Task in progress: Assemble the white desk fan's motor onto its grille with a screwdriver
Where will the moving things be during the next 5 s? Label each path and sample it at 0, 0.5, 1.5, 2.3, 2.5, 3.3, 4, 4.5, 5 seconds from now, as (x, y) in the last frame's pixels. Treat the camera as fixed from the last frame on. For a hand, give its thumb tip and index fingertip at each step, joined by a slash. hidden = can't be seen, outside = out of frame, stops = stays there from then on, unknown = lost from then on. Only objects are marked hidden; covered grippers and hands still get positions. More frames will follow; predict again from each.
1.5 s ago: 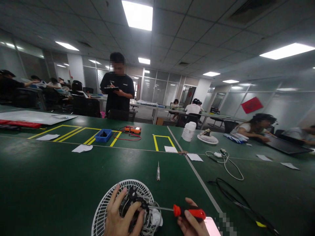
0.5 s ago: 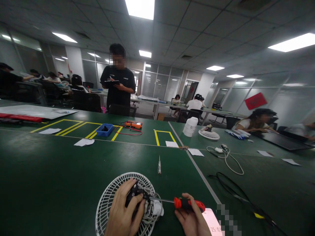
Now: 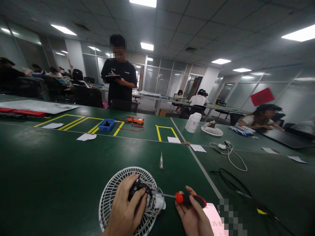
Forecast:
left hand: (141, 193)/(145, 189) (139, 195)/(147, 188) (139, 196)/(149, 188) (140, 195)/(148, 186) (139, 194)/(148, 186) (139, 193)/(147, 187) (141, 193)/(137, 180) (144, 192)/(125, 170) (143, 190)/(128, 170)

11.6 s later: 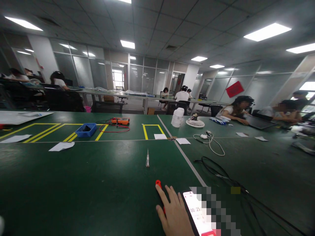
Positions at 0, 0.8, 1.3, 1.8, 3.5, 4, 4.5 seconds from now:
white fan grille with motor: hidden hidden outside outside hidden (65, 206) (118, 193)
right hand: (160, 205)/(156, 185) (160, 206)/(156, 186) (160, 205)/(157, 186) (159, 205)/(157, 185) (133, 215)/(139, 189) (143, 209)/(143, 184) (150, 198)/(144, 183)

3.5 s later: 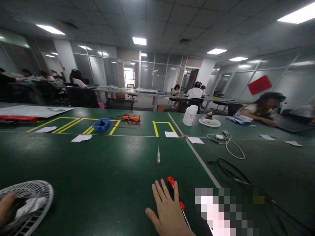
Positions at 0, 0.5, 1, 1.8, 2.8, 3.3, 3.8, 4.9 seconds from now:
white fan grille with motor: hidden (85, 190) (131, 185) (132, 183) (132, 183) (133, 184) (132, 184) (131, 186)
red and black screwdriver: (181, 205) (181, 205) (181, 205) (181, 205) (181, 205) (181, 205) (178, 195) (170, 194)
right hand: (144, 208)/(149, 184) (153, 204)/(154, 179) (161, 194)/(155, 179) (164, 201)/(156, 203) (152, 216)/(151, 206) (154, 210)/(148, 208) (173, 187)/(168, 182) (183, 179)/(181, 171)

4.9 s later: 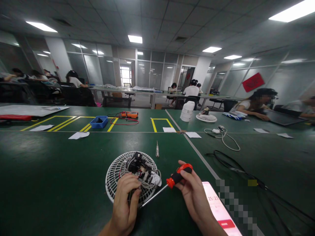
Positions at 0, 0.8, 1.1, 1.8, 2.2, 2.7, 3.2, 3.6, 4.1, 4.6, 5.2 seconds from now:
white fan grille with motor: (132, 177) (131, 176) (132, 176) (132, 177) (132, 177) (132, 177) (132, 177) (132, 177) (132, 177) (128, 184) (125, 185)
red and black screwdriver: (170, 182) (175, 176) (176, 176) (175, 176) (176, 177) (174, 177) (173, 180) (173, 180) (176, 175) stops
right hand: (182, 169)/(181, 162) (189, 167)/(189, 165) (191, 168)/(191, 164) (188, 167)/(190, 166) (186, 166)/(188, 165) (182, 170)/(185, 167) (180, 168)/(180, 170) (179, 172)/(180, 172) (183, 169)/(183, 172) (183, 170)/(188, 173) (181, 170)/(186, 173)

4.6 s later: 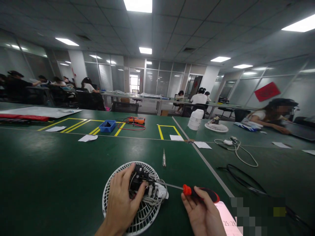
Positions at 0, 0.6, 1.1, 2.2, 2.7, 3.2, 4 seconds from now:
red and black screwdriver: (186, 189) (184, 190) (183, 190) (180, 185) stops
left hand: (142, 182)/(133, 164) (139, 181)/(130, 163) (139, 181)/(132, 164) (144, 185)/(136, 168) (143, 189)/(138, 178) (179, 234)/outside (186, 235)/(188, 231)
right hand: (193, 186)/(198, 190) (191, 185)/(196, 189) (190, 185)/(194, 189) (188, 182)/(189, 182) (192, 185)/(192, 181) stops

